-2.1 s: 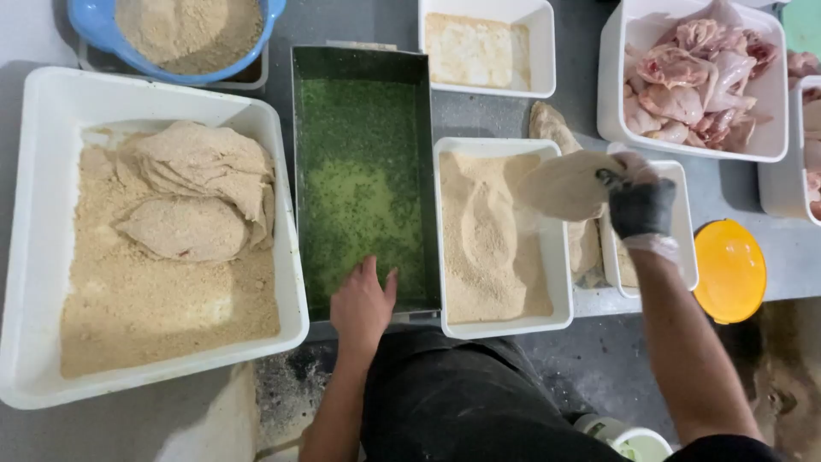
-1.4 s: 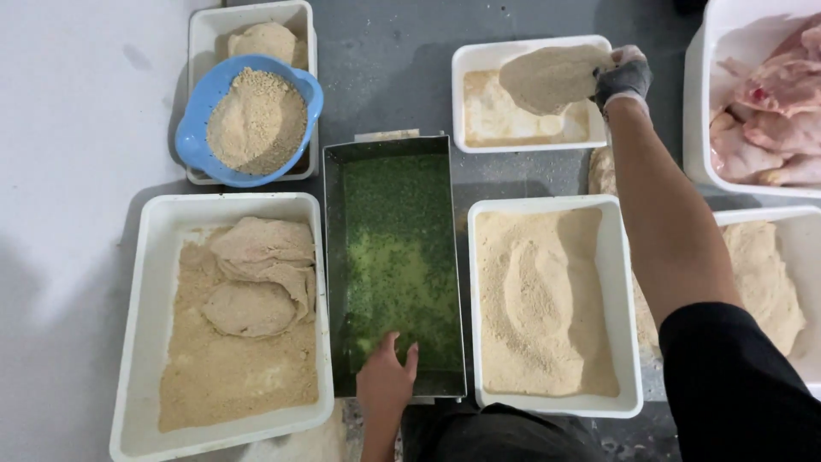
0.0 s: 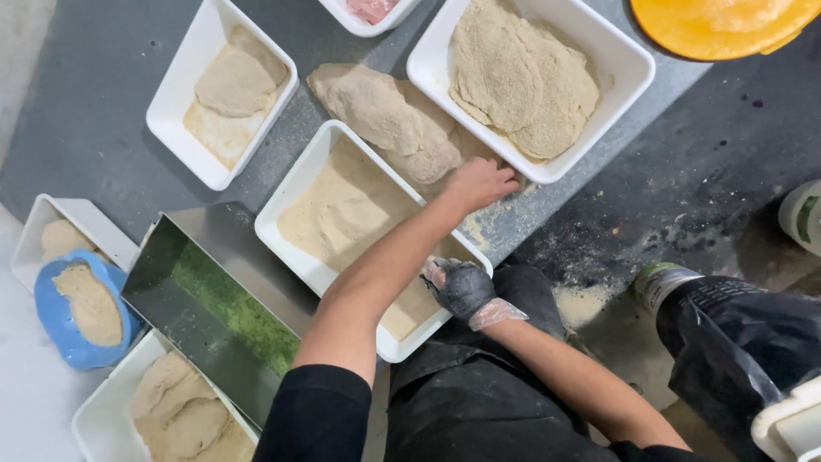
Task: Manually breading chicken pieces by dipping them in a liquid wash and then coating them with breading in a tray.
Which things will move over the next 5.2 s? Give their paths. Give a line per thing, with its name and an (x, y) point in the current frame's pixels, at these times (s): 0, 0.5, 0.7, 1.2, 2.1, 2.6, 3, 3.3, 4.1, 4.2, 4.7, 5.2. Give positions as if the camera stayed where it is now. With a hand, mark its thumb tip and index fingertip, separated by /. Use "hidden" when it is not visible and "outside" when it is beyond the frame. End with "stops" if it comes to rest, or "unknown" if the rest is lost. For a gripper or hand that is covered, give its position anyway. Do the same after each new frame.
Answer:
breaded chicken cutlet: (477, 157) (444, 136) (422, 159) (193, 299) (265, 294) (230, 328) (165, 393) (148, 399) (164, 385) (258, 336) (355, 280) (369, 280)
left hand: (495, 186)/(502, 188) (461, 178)/(460, 179) (423, 162)/(425, 162) (199, 284)/(197, 277) (250, 290)/(255, 294) (232, 331)/(234, 317) (170, 392)/(164, 388) (160, 400)/(155, 399) (213, 402)/(221, 381) (307, 381)/(308, 358) (374, 283)/(353, 256) (264, 368)/(251, 363)
right hand: (423, 287)/(430, 269) (423, 286)/(431, 269) (422, 281)/(428, 263) (430, 276)/(427, 260) (437, 334)/(437, 318) (412, 286)/(393, 261) (354, 244)/(336, 220) (356, 321)/(351, 281) (392, 279)/(384, 224) (396, 281)/(404, 229) (360, 200)/(348, 171) (348, 280)/(324, 251)

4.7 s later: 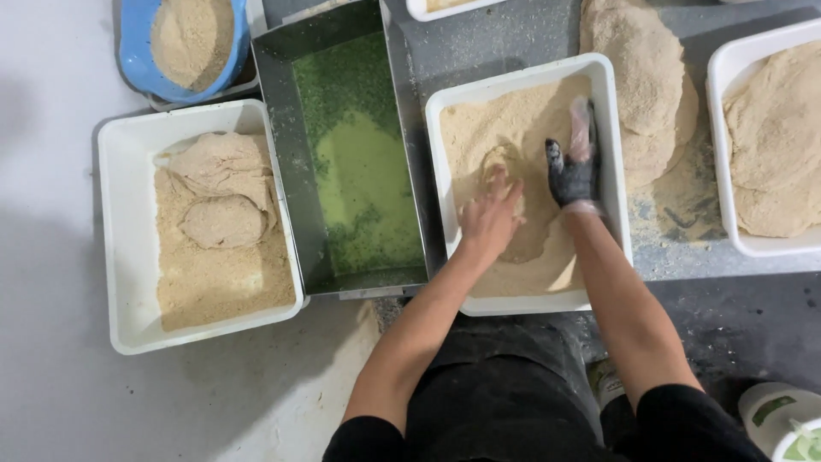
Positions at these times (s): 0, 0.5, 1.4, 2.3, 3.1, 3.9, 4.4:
left hand: (523, 221)/(518, 182) (367, 220)/(352, 206) (354, 233)/(343, 228) stops
right hand: (549, 135)/(570, 100) (477, 198)/(475, 155) (494, 164)/(502, 117) (472, 269)/(460, 230) (470, 233)/(464, 198) (471, 182)/(476, 143) (489, 178)/(508, 134)

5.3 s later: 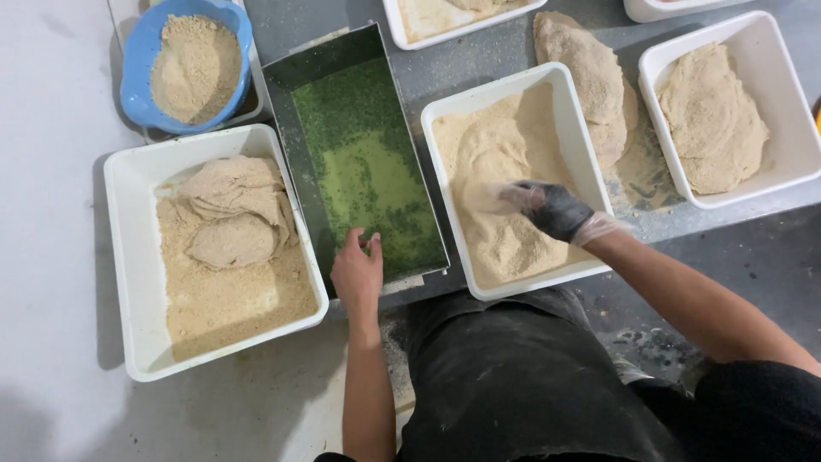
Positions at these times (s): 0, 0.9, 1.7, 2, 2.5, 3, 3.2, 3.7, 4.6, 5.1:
breaded chicken cutlet: (494, 196) (508, 174) (513, 169) (511, 169) (509, 169) (507, 169) (511, 178) (538, 144) outside outside
left hand: (375, 235)/(363, 233) (378, 238)/(367, 236) (375, 239)/(364, 239) (375, 243)/(363, 242) (373, 243)/(360, 243) (374, 240)/(362, 239) (378, 238)/(365, 238) (383, 235)/(369, 234) (381, 234)/(366, 230) (632, 136)/(639, 106)
right hand: (503, 211)/(494, 195) (533, 225)/(545, 202) (468, 212)/(457, 186) (477, 208)/(468, 173) (491, 159)/(488, 123) (502, 137)/(509, 122) (528, 149)/(517, 129) (558, 111)/(547, 88) (537, 108)/(530, 105) (565, 228)/(572, 222)

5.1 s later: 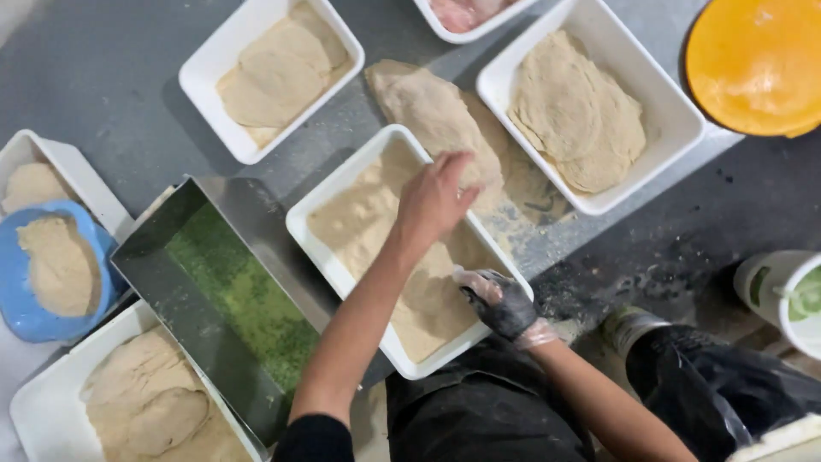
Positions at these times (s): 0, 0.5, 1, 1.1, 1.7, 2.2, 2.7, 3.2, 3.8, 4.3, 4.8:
breaded chicken cutlet: (485, 135) (488, 145) (469, 156) (470, 156) (483, 151) (501, 174) (504, 180) (485, 159) (201, 374) (258, 307) (257, 290)
left hand: (477, 189)/(472, 156) (483, 189)/(492, 189) (464, 202)/(463, 201) (457, 202)/(454, 203) (486, 200)/(476, 209) (532, 212)/(547, 212) (523, 208)/(523, 212) (468, 174)/(466, 173) (194, 355)/(198, 348) (249, 298)/(242, 285) (268, 297)/(274, 301)
right hand: (455, 295)/(465, 280) (464, 280)/(468, 298) (465, 286)/(470, 302) (464, 288)/(470, 304) (461, 303)/(472, 300) (460, 304)/(470, 300) (462, 285)/(470, 303) (460, 302)/(462, 292) (465, 286)/(462, 273) (465, 279)/(462, 270) (468, 276)/(465, 265)

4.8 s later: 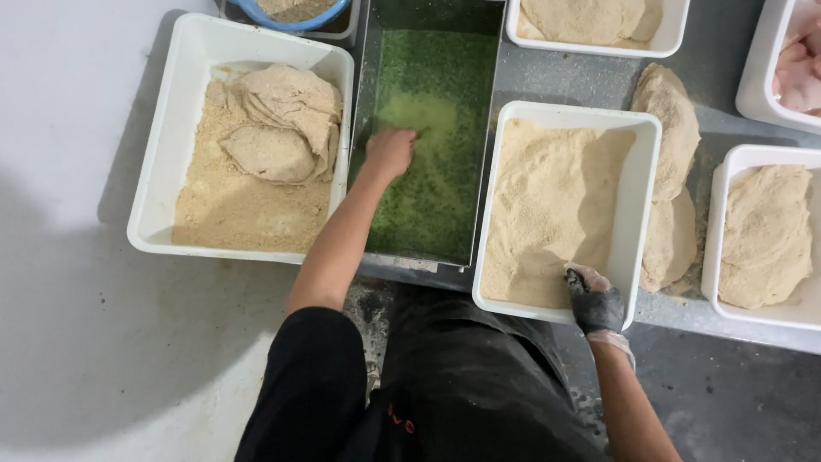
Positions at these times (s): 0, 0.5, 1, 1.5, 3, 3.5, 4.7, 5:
breaded chicken cutlet: (421, 133) (415, 149) (419, 143) (456, 139) (529, 227) (526, 229) hidden hidden
left hand: (411, 147)/(409, 155) (399, 143)/(404, 135) (410, 141)/(409, 129) (461, 135)/(459, 125) (412, 204)/(398, 190) stops
right hand: (568, 273)/(569, 264) (512, 239)/(505, 208) (492, 246)/(495, 210) (498, 259)/(500, 218) (519, 205)/(521, 165) (521, 195)/(528, 157) (493, 252)/(484, 225) (503, 255)/(495, 222)

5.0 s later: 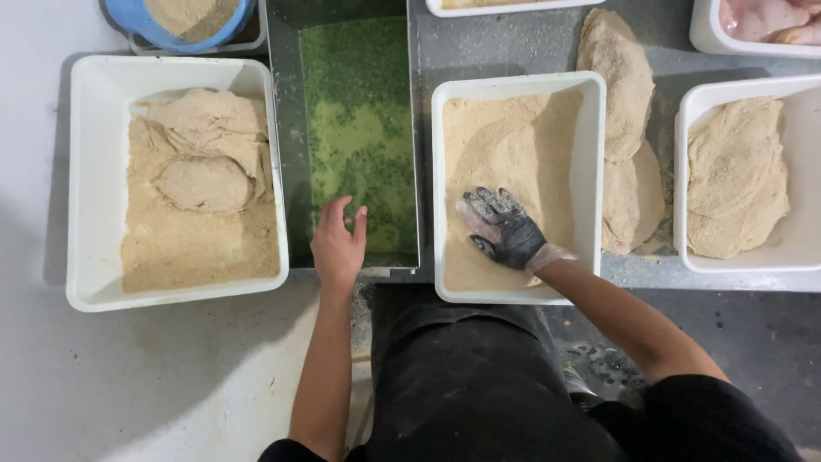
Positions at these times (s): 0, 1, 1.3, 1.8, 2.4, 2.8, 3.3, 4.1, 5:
breaded chicken cutlet: hidden hidden hidden (513, 192) (545, 194) (532, 164) (516, 188) (514, 190) hidden
left hand: (361, 207)/(348, 201) (363, 207)/(350, 201) (364, 208)/(352, 202) (366, 210)/(352, 201) (374, 216)/(363, 200) (375, 219)/(365, 201) stops
right hand: (471, 239)/(456, 207) (466, 235)/(450, 195) (473, 181)/(487, 139) (525, 208)/(539, 201) (565, 208)/(579, 186) (553, 202)/(550, 183) (456, 276)/(447, 258) (476, 208)/(476, 181) (466, 197)/(463, 158)

